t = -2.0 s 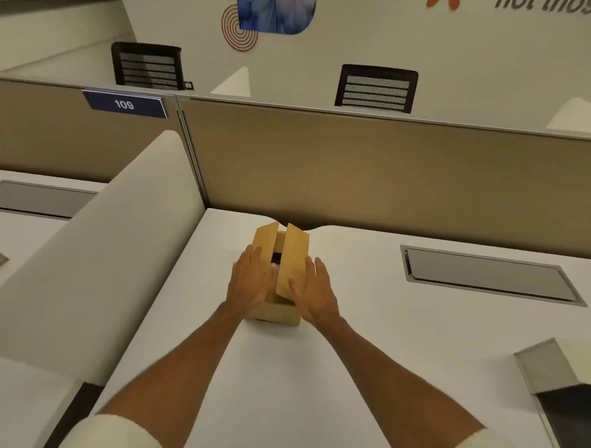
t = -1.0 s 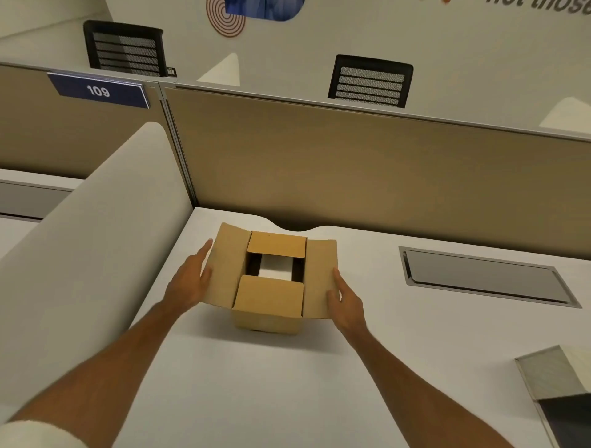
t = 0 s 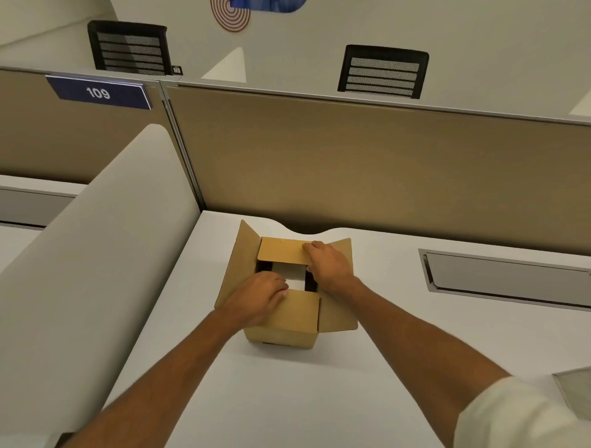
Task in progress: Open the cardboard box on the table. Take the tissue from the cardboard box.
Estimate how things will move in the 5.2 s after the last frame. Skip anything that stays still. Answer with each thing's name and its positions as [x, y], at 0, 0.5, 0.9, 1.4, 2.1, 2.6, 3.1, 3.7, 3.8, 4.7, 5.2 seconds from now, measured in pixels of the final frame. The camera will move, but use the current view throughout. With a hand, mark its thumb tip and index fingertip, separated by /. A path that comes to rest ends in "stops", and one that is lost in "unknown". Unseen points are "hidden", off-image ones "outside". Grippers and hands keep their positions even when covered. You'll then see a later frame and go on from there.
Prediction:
brown cardboard box: [286, 291] [286, 292] [286, 289] [286, 300] [285, 296] [285, 296] [285, 295] [285, 294] [283, 294] [270, 281] [270, 281]
stack of white tissues: [291, 276] [291, 276] [291, 276] [291, 276] [284, 287] [283, 288] [280, 287] [278, 280] [281, 278] [530, 330] outside
left hand: [287, 289]/[289, 284] [289, 288]/[274, 260] [278, 325]/[263, 257] [276, 344]/[256, 263] [278, 344]/[257, 262] [277, 344]/[256, 263] [278, 344]/[256, 264] [280, 345]/[251, 267] [281, 345]/[249, 267] [358, 276]/[386, 293] outside/[569, 392]
right hand: [308, 265]/[305, 245] [311, 229]/[322, 222] [292, 246]/[301, 234] [292, 251]/[301, 231] [282, 283]/[300, 285] [280, 285]/[297, 286] [271, 283]/[292, 286] [268, 274]/[283, 275] [269, 270]/[287, 269] [437, 270]/[429, 270] outside/[586, 356]

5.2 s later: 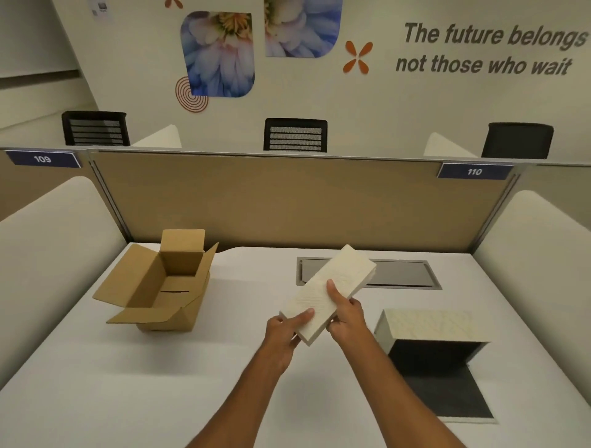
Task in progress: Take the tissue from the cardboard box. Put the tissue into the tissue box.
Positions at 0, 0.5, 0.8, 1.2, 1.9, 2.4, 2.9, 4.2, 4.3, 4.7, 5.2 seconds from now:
stack of white tissues: [329, 293] [359, 327] [365, 345] [409, 364] [457, 379] [458, 379] [462, 382] [462, 381] [460, 380] stops
left hand: [313, 311]/[307, 310] [327, 341]/[320, 336] [336, 347]/[332, 339] [378, 366]/[365, 359] [427, 379]/[389, 376] [421, 379]/[391, 377] [421, 381]/[393, 379] [422, 415]/[412, 359] [416, 409]/[412, 359] stops
right hand: [323, 283]/[331, 292] [395, 305]/[392, 309] [396, 326]/[398, 332] [437, 350]/[440, 352] [468, 367]/[475, 370] [469, 370]/[477, 375] [475, 377]/[481, 382] [484, 414]/[454, 356] [484, 411]/[451, 355] stops

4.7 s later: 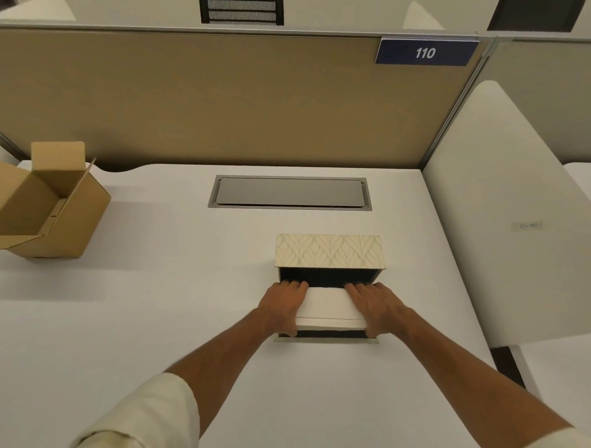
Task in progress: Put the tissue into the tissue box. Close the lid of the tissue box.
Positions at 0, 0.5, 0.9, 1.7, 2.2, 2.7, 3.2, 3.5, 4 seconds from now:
patterned tissue box with hinged lid: [330, 275] [330, 275] [330, 275] [330, 275] [329, 273] [330, 276] [331, 294] [330, 299] [331, 301]
left hand: [294, 330]/[305, 283] [294, 331]/[303, 283] [308, 335]/[305, 273] [279, 278]/[274, 296] [265, 269]/[266, 283] [265, 256]/[282, 267] [259, 287]/[279, 300] [279, 282]/[286, 305] [286, 300]/[284, 311]
right hand: [364, 329]/[345, 280] [364, 329]/[344, 282] [353, 337]/[349, 274] [378, 277]/[381, 294] [392, 268]/[388, 282] [392, 261]/[383, 279] [389, 281]/[381, 307] [381, 285]/[374, 301] [375, 303]/[372, 310]

